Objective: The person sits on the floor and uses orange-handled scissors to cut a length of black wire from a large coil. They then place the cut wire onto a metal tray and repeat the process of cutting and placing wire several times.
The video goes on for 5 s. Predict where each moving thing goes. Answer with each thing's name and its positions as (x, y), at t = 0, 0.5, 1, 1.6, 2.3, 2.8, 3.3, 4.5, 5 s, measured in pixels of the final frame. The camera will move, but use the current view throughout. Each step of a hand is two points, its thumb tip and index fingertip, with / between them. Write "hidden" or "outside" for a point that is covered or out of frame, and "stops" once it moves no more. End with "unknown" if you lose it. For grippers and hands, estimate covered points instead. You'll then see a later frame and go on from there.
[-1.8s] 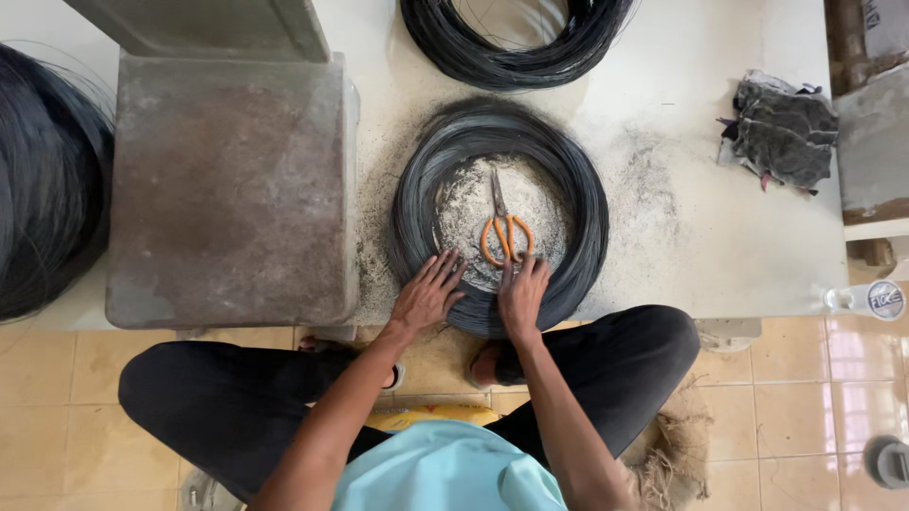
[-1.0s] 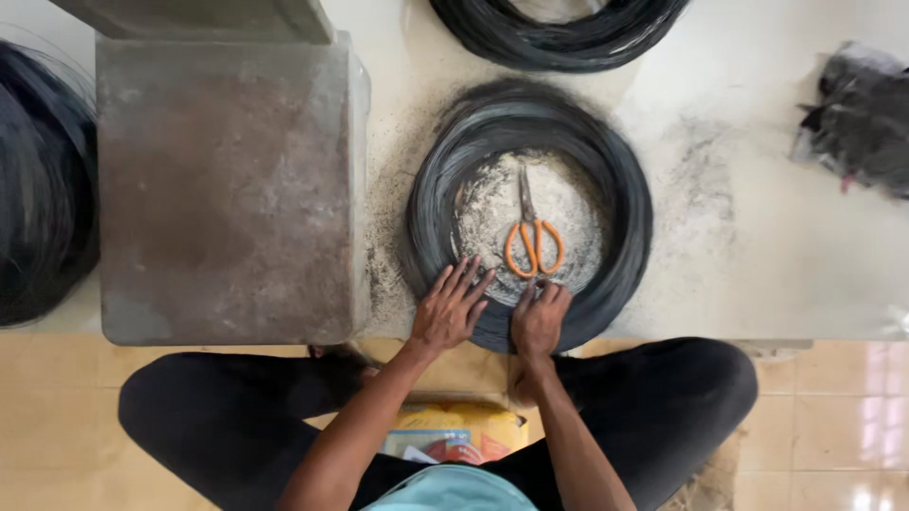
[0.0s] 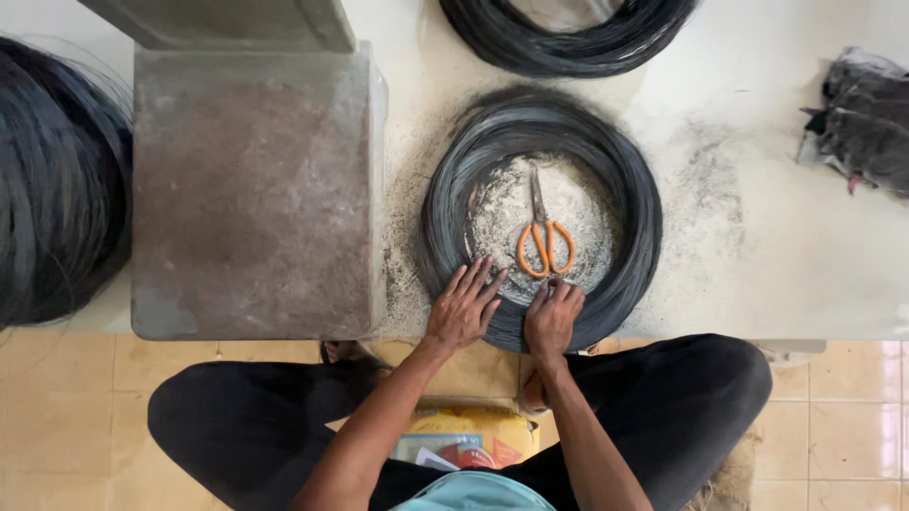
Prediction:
left hand: (501, 301)/(509, 270) (502, 303)/(510, 272) (501, 302)/(511, 275) (502, 299)/(513, 273) (500, 265)/(498, 239) (453, 154)/(442, 151) (453, 153)/(452, 154) (580, 316)/(578, 297) (570, 309)/(576, 296)
right hand: (545, 286)/(552, 285) (544, 283)/(552, 281) (611, 262)/(645, 262) (609, 264)/(640, 259) (606, 264)/(640, 254) (616, 234)/(649, 216) (629, 228)/(651, 215) (648, 219)/(646, 210) (627, 247)/(650, 245)

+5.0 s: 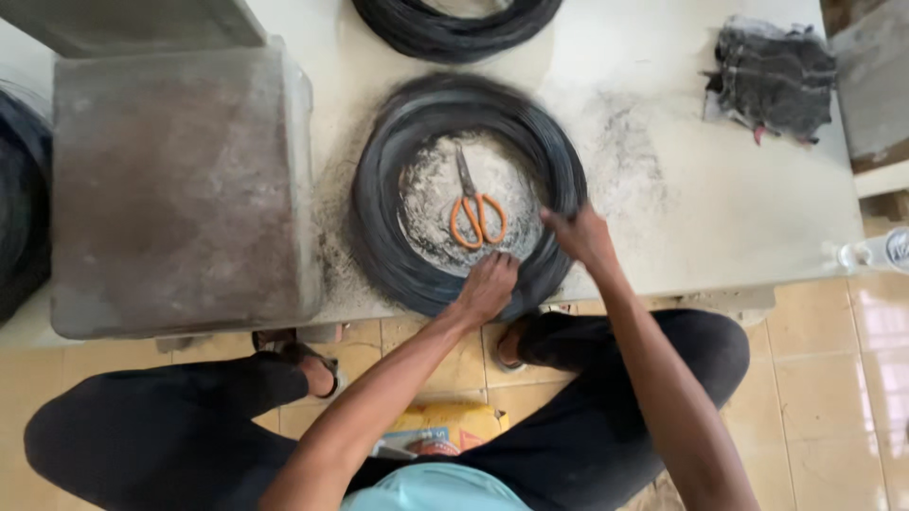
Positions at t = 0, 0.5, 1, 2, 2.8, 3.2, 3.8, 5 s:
left hand: (510, 279)/(513, 265) (513, 279)/(516, 266) (495, 273)/(508, 252) (452, 275)/(456, 270) (489, 282)/(490, 276) (504, 281)/(501, 279) (523, 287)/(505, 284) (502, 297)/(511, 295)
right hand: (543, 202)/(570, 202) (533, 238)/(524, 250) (525, 235)/(516, 250) (529, 234)/(516, 251) (522, 230)/(510, 248) (520, 236)/(514, 251) (545, 224)/(567, 226) (531, 255)/(557, 240)

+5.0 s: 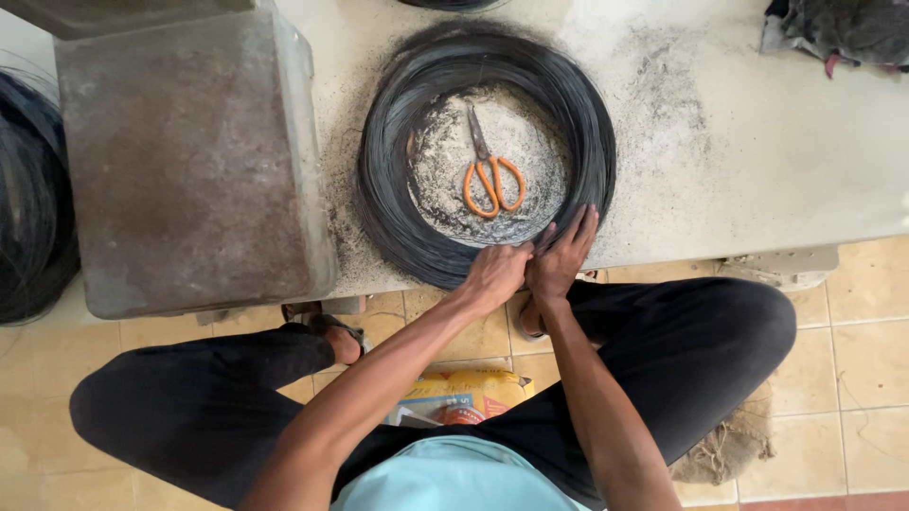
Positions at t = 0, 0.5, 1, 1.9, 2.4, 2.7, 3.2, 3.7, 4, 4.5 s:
thin loop of black wire strands: hidden hidden (480, 137) (493, 159) (487, 146) (488, 144) (498, 141) (495, 108) (487, 128) (494, 179)
left hand: (522, 268)/(533, 265) (509, 272)/(514, 261) (526, 222)/(529, 217) (542, 281)/(563, 260) (541, 268)/(553, 260) (562, 304)/(553, 246) (405, 119)/(373, 99) (359, 86)/(355, 76) (357, 118)/(350, 91) (371, 151)/(377, 155)
right hand: (554, 221)/(583, 204) (554, 222)/(582, 203) (556, 221)/(586, 202) (629, 153)/(596, 160) (638, 122)/(593, 133) (613, 131)/(594, 133) (606, 140)/(586, 145) (649, 129)/(632, 139) (651, 120)/(632, 134) (640, 149)/(629, 165)

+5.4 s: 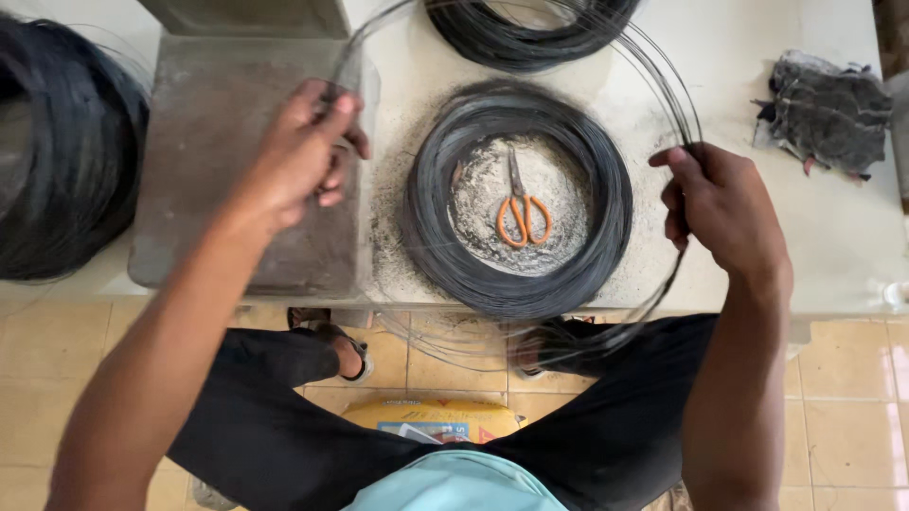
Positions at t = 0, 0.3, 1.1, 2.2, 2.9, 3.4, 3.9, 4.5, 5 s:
orange-handled scissors: (520, 202) (520, 202) (520, 202) (518, 199) (583, 261) (504, 304) (487, 292) (490, 283) (545, 249)
thin loop of black wire strands: (511, 170) (343, 157) (247, 146) stops
left hand: (347, 105)/(357, 113) (174, 110)/(187, 125) (189, 111)/(159, 90) (457, 278)/(465, 265) (465, 251)/(472, 244) (464, 273)/(474, 260) (448, 281)/(463, 254) (450, 275)/(462, 254) (440, 219)/(442, 219)
right hand: (673, 153)/(649, 172) (508, 98)/(492, 119) (359, 138)/(354, 141) (536, 233)/(543, 232) (555, 270)/(564, 264) (501, 332)/(498, 311) (459, 287)/(477, 317) (460, 283)/(472, 322) (506, 251)/(526, 270)

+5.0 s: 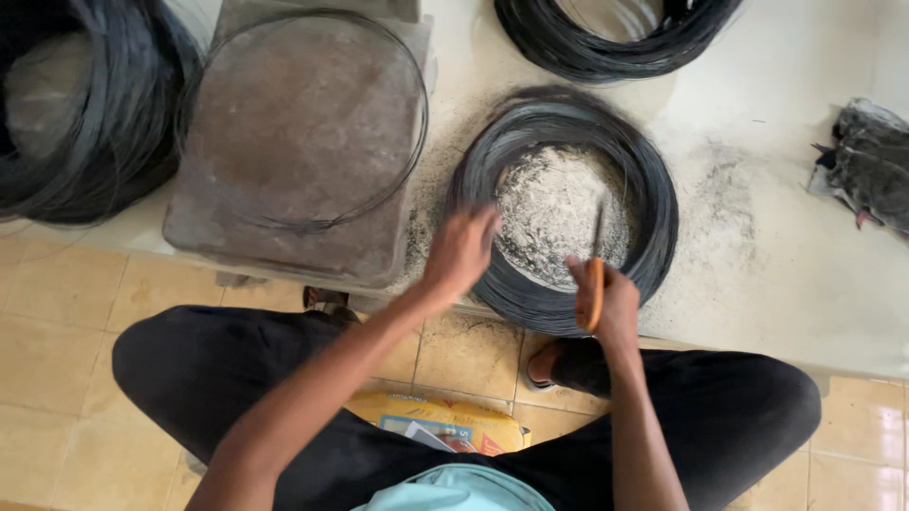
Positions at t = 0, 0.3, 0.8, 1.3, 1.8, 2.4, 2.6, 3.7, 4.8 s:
orange-handled scissors: (595, 270) (634, 283) (610, 254) stops
thin loop of black wire strands: (303, 119) (301, 122) (301, 122) (294, 120) (299, 127) (294, 127) (292, 126) (345, 154) (334, 158)
left hand: (495, 223)/(496, 223) (452, 117)/(448, 117) (471, 139)/(459, 137) (412, 147)/(405, 153) (406, 211)/(402, 199) (390, 220)/(400, 176) (394, 225)/(402, 171) (355, 285)/(379, 261) (362, 272)/(388, 254)
right hand: (556, 265)/(572, 288) (612, 260)/(617, 283) (626, 252)/(632, 261) (403, 189)/(407, 182) (406, 165)/(412, 150) (405, 165)/(432, 135) (399, 159)/(436, 142) (428, 240)/(429, 226) (403, 230)/(412, 222)

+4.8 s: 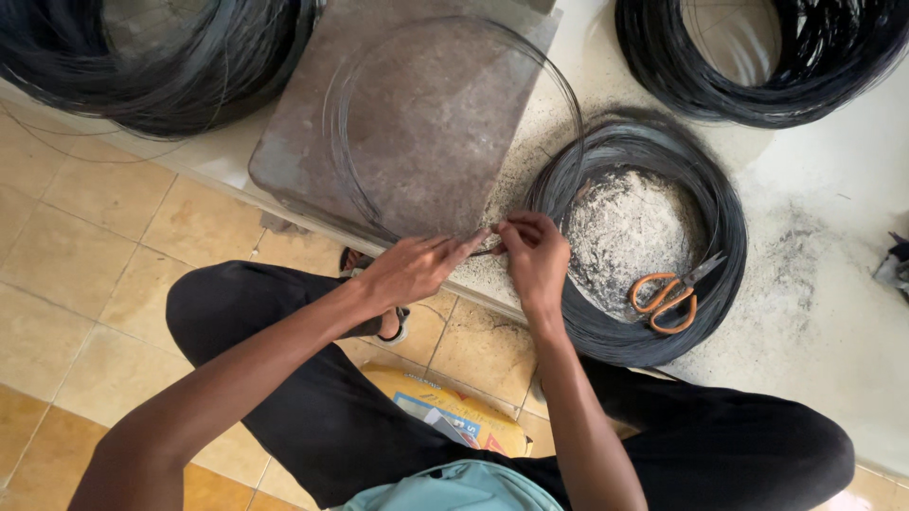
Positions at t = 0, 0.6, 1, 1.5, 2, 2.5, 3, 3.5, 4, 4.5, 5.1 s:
left hand: (447, 256)/(477, 244) (459, 260)/(472, 246) (458, 250)/(474, 242) (463, 258)/(474, 246) (464, 277)/(470, 253) (458, 275)/(481, 248) (464, 285)/(479, 253) (467, 271)/(481, 248) (467, 261)/(482, 246) (472, 255)/(484, 244) (470, 247)/(482, 239)
right hand: (501, 225)/(508, 218) (500, 264)/(514, 229) (475, 263)/(493, 230) (505, 249)/(495, 244) (496, 233)/(500, 232) (477, 272)/(482, 264) (483, 241)/(493, 241) (488, 269)/(492, 259) (503, 255)/(515, 244) (506, 245)/(520, 231) (498, 227)/(497, 222)

